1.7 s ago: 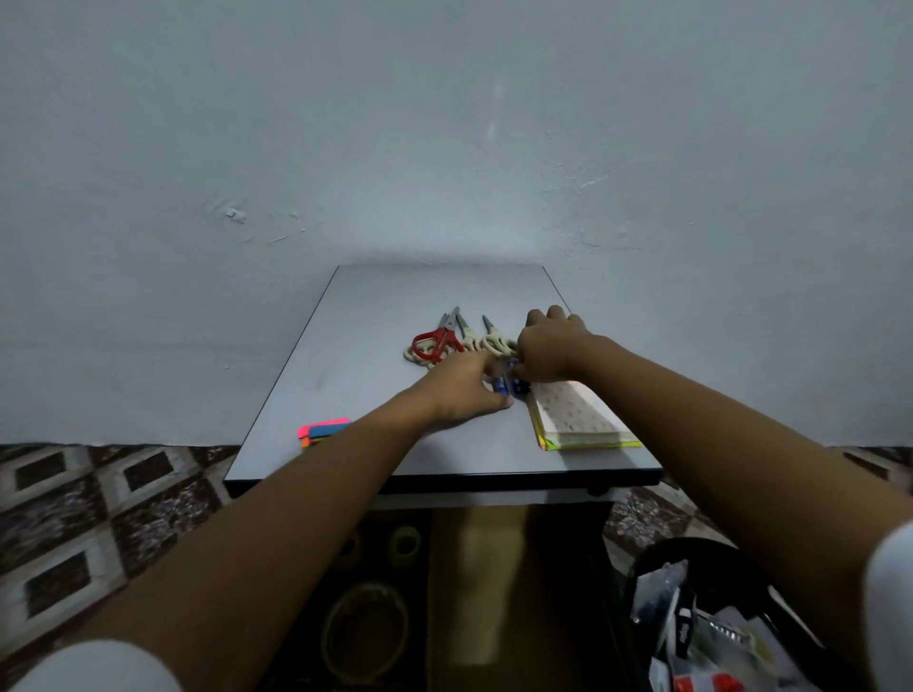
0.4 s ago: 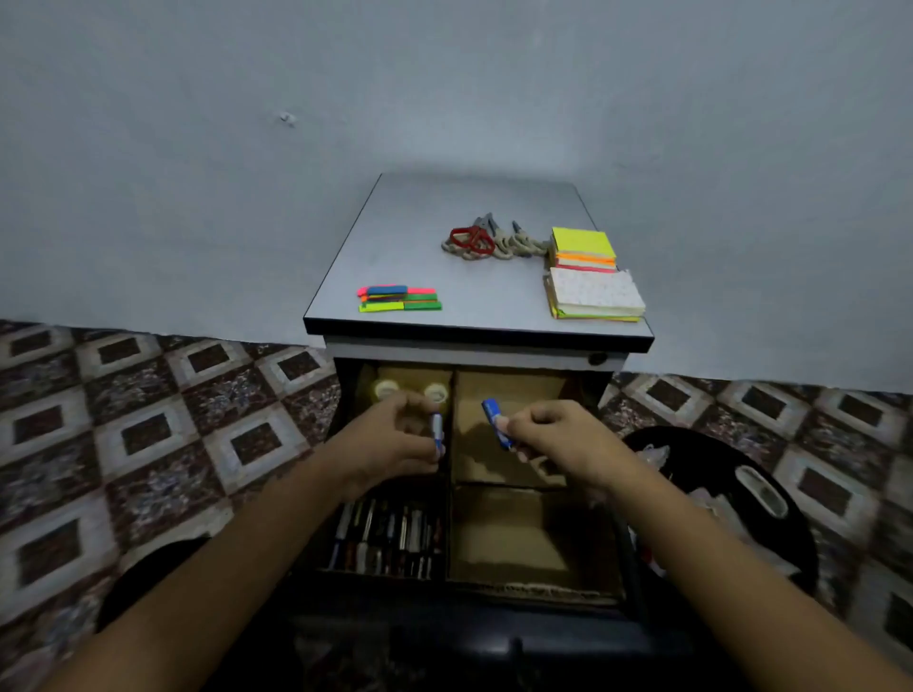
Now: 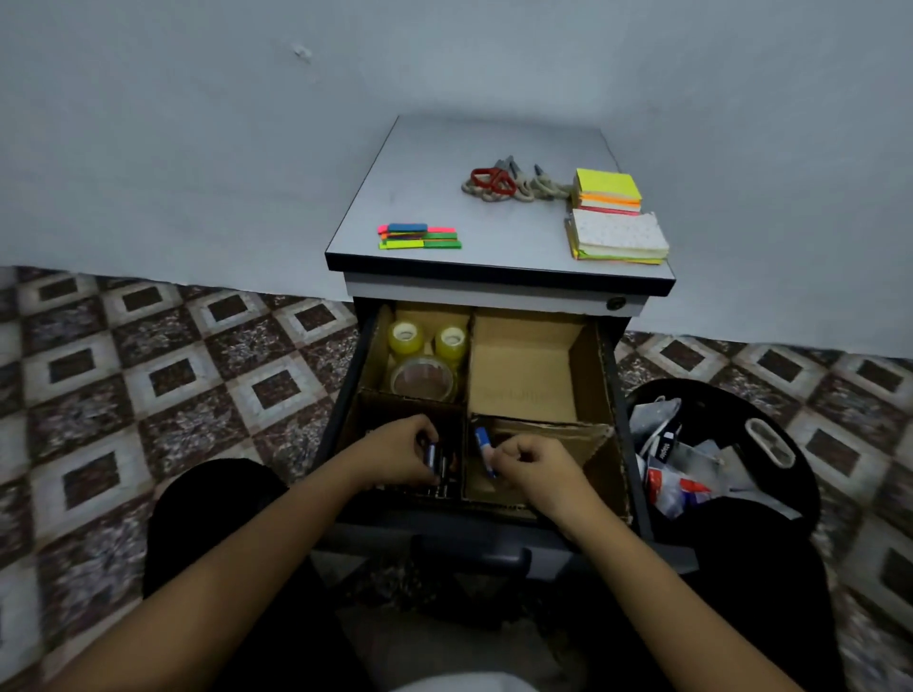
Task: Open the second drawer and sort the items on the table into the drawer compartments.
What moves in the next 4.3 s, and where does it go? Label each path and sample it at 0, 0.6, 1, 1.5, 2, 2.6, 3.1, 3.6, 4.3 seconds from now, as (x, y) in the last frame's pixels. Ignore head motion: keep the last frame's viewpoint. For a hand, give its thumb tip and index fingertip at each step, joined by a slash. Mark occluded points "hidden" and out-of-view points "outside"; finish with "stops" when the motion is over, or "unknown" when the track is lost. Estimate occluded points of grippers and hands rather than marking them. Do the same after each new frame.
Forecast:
blue battery: (485, 449) (489, 449) (489, 448) (483, 449) (420, 461) hidden hidden hidden hidden
left hand: (440, 483)/(438, 444) (442, 462)/(434, 449) (441, 445)/(437, 439) (482, 427)/(486, 434) (429, 436)/(417, 450) (424, 452)/(419, 453) (437, 431)/(430, 426) (489, 203)/(488, 210) (498, 176)/(479, 184)
right hand: (481, 446)/(494, 472) (492, 443)/(489, 462) (492, 442)/(487, 459) (483, 446)/(476, 455) (593, 424)/(604, 402) (588, 438)/(609, 399) (589, 432)/(607, 396) (556, 204)/(556, 194) (552, 168)/(553, 171)

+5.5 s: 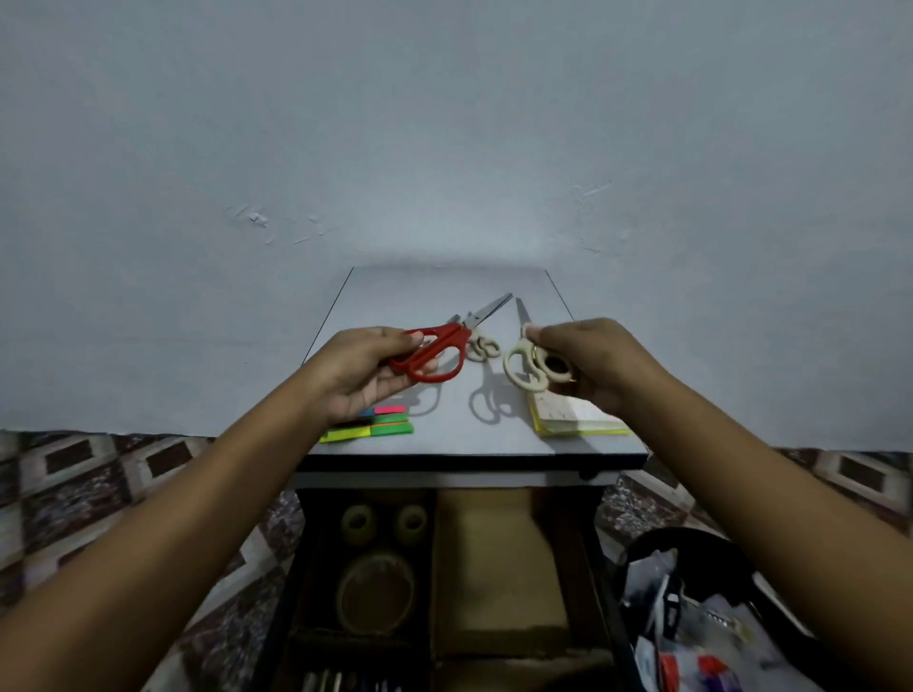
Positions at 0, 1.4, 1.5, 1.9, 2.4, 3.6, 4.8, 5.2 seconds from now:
red-handled scissors: (448, 342) (509, 567) (509, 572) (509, 573) (496, 574) (505, 561) (515, 552) (515, 552)
cream-handled scissors: (532, 357) (578, 657) (576, 655) (577, 657) (582, 653) (582, 647) (495, 570) (469, 566)
left hand: (420, 341)/(428, 340) (518, 580)/(500, 573) (521, 607)/(497, 571) (512, 622)/(494, 576) (532, 545)/(492, 548) (497, 585)/(498, 587) (355, 563)/(354, 535) (329, 567)/(309, 526)
right hand: (519, 333)/(528, 347) (577, 618)/(569, 623) (576, 617)/(567, 621) (578, 618)/(571, 622) (583, 615)/(571, 618) (586, 612)/(574, 610) (502, 547)/(506, 556) (482, 547)/(491, 567)

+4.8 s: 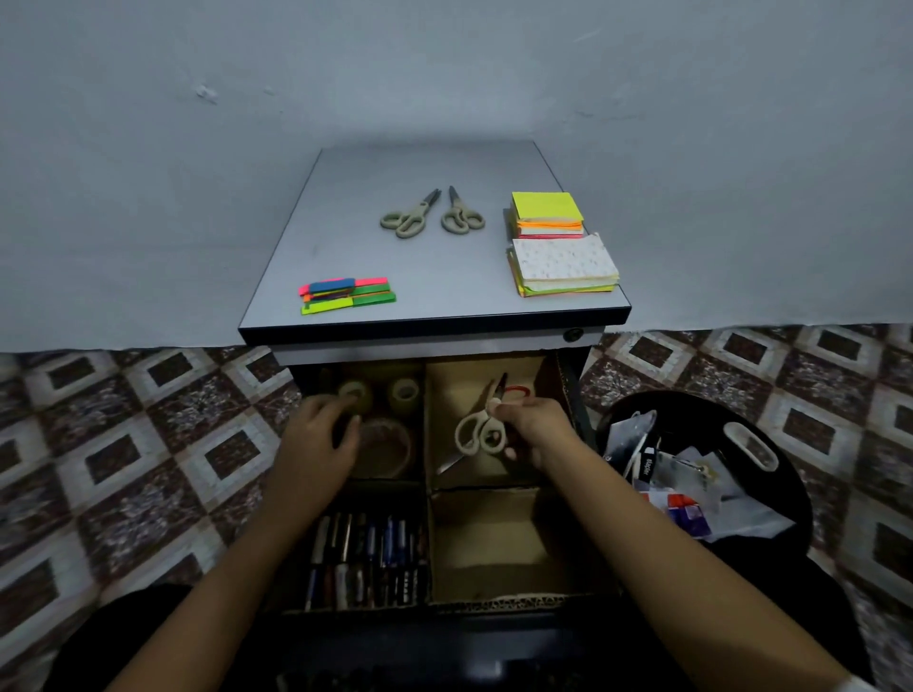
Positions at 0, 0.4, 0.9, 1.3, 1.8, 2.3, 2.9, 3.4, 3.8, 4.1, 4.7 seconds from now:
cream-handled scissors: (484, 425) (461, 428) (458, 428) (455, 421) (453, 420) (464, 419) stops
cream-handled scissors: (411, 217) (411, 217) (411, 217) (411, 217) (411, 217) (411, 217) (411, 217) (412, 210) (403, 212) (396, 198) (380, 389)
cream-handled scissors: (461, 214) (461, 214) (461, 214) (461, 214) (461, 214) (461, 214) (454, 212) (458, 220) (456, 196) (474, 189) (547, 427)
left hand: (351, 423)/(349, 401) (328, 429)/(305, 397) (328, 431)/(304, 398) (327, 432)/(304, 400) (326, 431)/(304, 399) (267, 351)/(254, 325) (392, 200)/(384, 190) (407, 222)/(384, 221) (398, 215)/(390, 229) (393, 207)/(388, 206) (369, 412)/(376, 377)
right hand: (489, 405)/(494, 412) (472, 410)/(481, 426) (466, 441)/(470, 424) (473, 429)/(468, 420) (466, 416)/(468, 409) (456, 308)/(457, 305) (466, 195)/(475, 203) (464, 203)/(464, 200) (458, 203)/(460, 199) (472, 196)/(466, 188) (555, 431)/(530, 418)

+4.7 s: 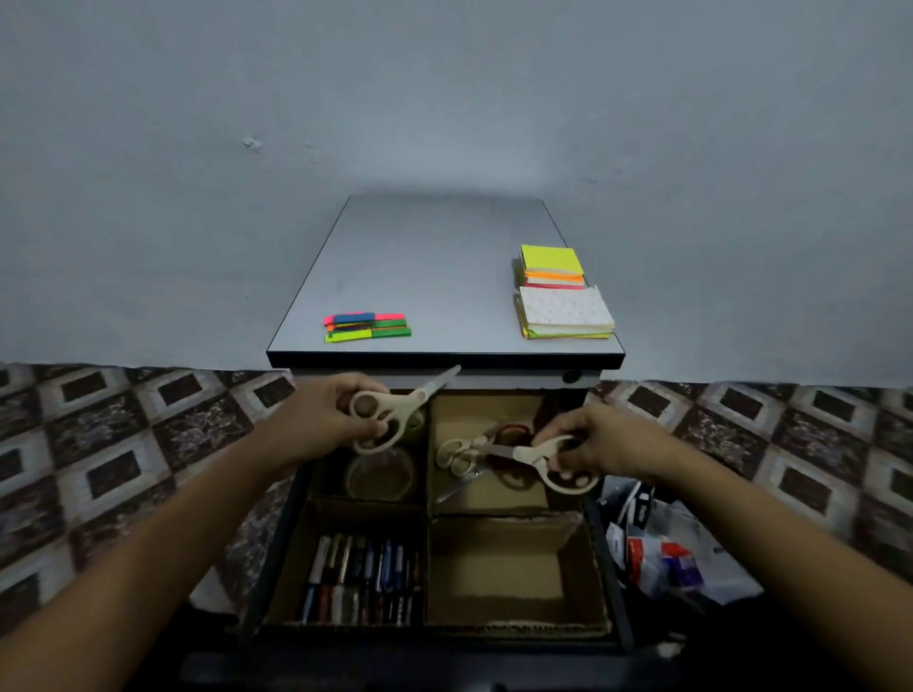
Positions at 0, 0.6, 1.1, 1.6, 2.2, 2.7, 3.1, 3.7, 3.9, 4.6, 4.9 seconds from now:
cream-handled scissors: (395, 412) (411, 459) (446, 440) (496, 478) (497, 489) (498, 491) (500, 494) (488, 493) stops
cream-handled scissors: (545, 459) (505, 492) (517, 505) stops
left hand: (381, 434)/(391, 402) (401, 472)/(407, 443) (437, 447)/(445, 412) (491, 483)/(493, 457) (491, 486)/(483, 445) (486, 492)/(482, 474) (484, 494)/(483, 475) (501, 401)/(505, 402) (505, 329)/(514, 335) (515, 309)/(523, 309) (515, 310)/(517, 309)
right hand: (552, 463)/(529, 450) (514, 502)/(497, 507) (545, 450)/(532, 437) (558, 479)/(563, 440) (559, 481)/(564, 440) (558, 479)/(564, 439) (559, 479)/(564, 439) (579, 406)/(574, 402) (605, 323)/(601, 330) (593, 317)/(612, 314) (591, 309)/(600, 308)

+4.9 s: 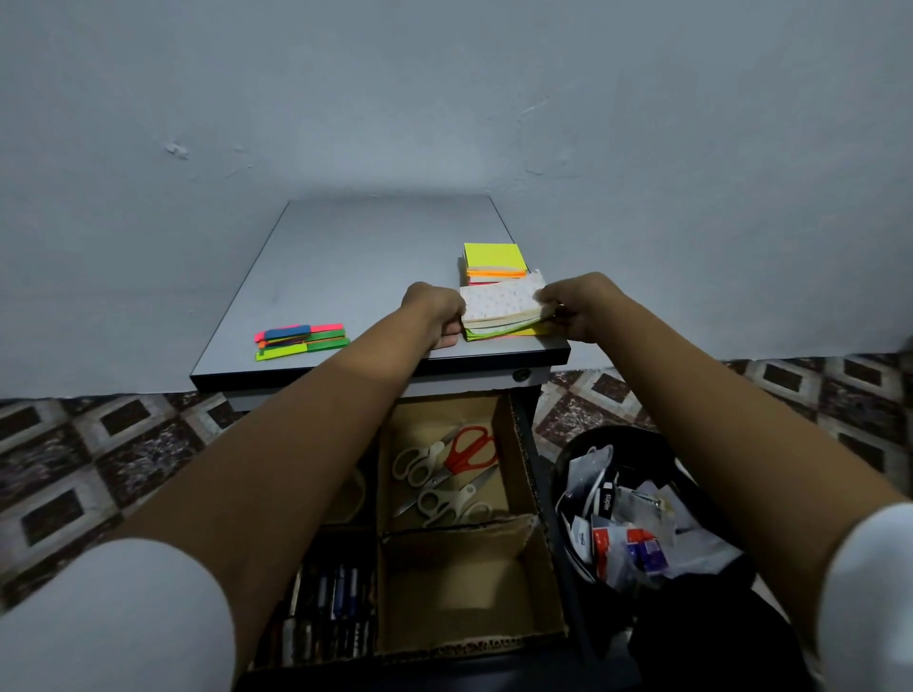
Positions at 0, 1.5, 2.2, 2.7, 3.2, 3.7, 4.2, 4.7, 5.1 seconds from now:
white dotted notepad: (504, 298) (451, 588) (425, 610) (404, 644) (404, 644) (404, 644) (404, 644) (404, 644) hidden
cream lined notepad: (505, 321) (359, 526) (343, 520) (412, 540) (500, 516) (502, 505) (498, 510) (493, 526) (448, 579)
notepad with blue handwriting: (499, 331) (337, 577) (317, 574) (369, 592) (438, 588) (491, 585) (484, 596) (505, 597) (505, 597)
left hand: (458, 311)/(461, 310) (314, 532)/(326, 531) (297, 534)/(308, 527) (361, 544)/(374, 533) (397, 576)/(404, 575) (462, 574)/(463, 572) (447, 586)/(448, 578) (432, 566)/(445, 565) (266, 503)/(269, 476)
right hand: (534, 305)/(542, 304) (506, 582)/(508, 571) (474, 588)/(483, 589) (457, 525)/(448, 543) (534, 506)/(532, 511) (536, 493)/(533, 503) (532, 499)/(527, 505) (526, 511)/(522, 514) (479, 565)/(479, 560)

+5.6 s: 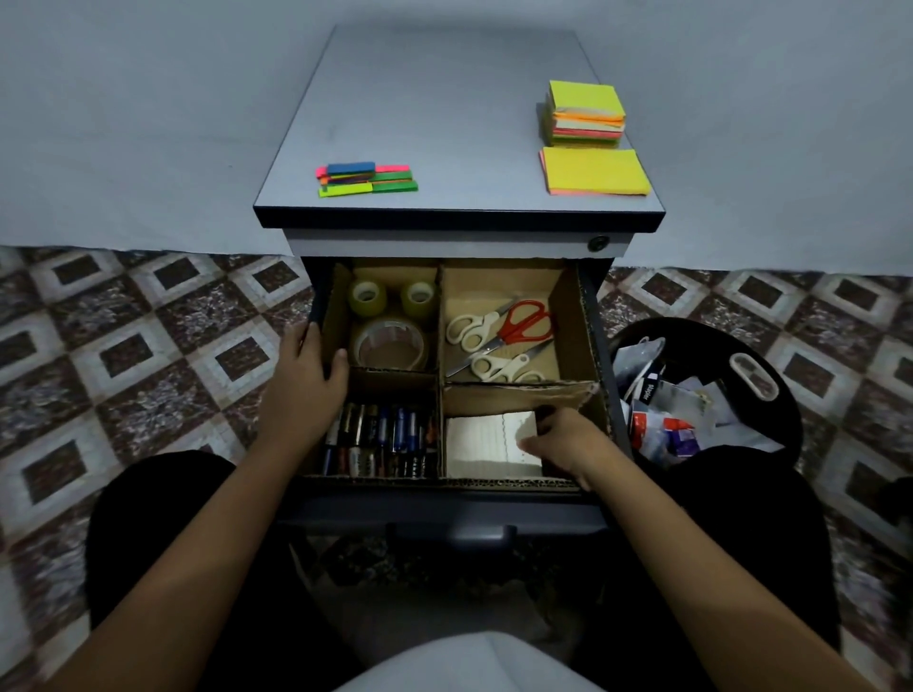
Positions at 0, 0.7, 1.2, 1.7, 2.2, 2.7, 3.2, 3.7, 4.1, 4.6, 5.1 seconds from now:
yellow rectangular sticky note pad: (595, 170) (595, 170) (595, 170) (595, 170) (610, 183) (581, 231) (569, 372) (599, 377) (596, 376) (589, 378) (585, 381)
pink sticky note pad: (582, 193) (582, 193) (582, 193) (582, 193) (590, 207) (518, 235) (490, 374) (509, 429) (540, 441) (530, 444) (531, 446)
left hand: (342, 346)/(312, 319) (342, 345)/(311, 317) (447, 247)/(446, 215) (534, 150)/(537, 155) (549, 168)/(565, 169) (521, 222)/(534, 228) (479, 371)/(487, 366) (465, 417)/(474, 416) (506, 434)/(519, 433) (486, 447)/(493, 438) (488, 442)/(495, 441)
right hand: (520, 439)/(528, 448) (522, 422)/(519, 426) (593, 231)/(592, 232) (656, 169)/(679, 170) (644, 194)/(680, 187) (623, 241)/(627, 237) (609, 378)/(605, 374) (635, 387)/(635, 382) (630, 383)/(630, 376) (622, 386)/(624, 380) (619, 388)/(621, 383)

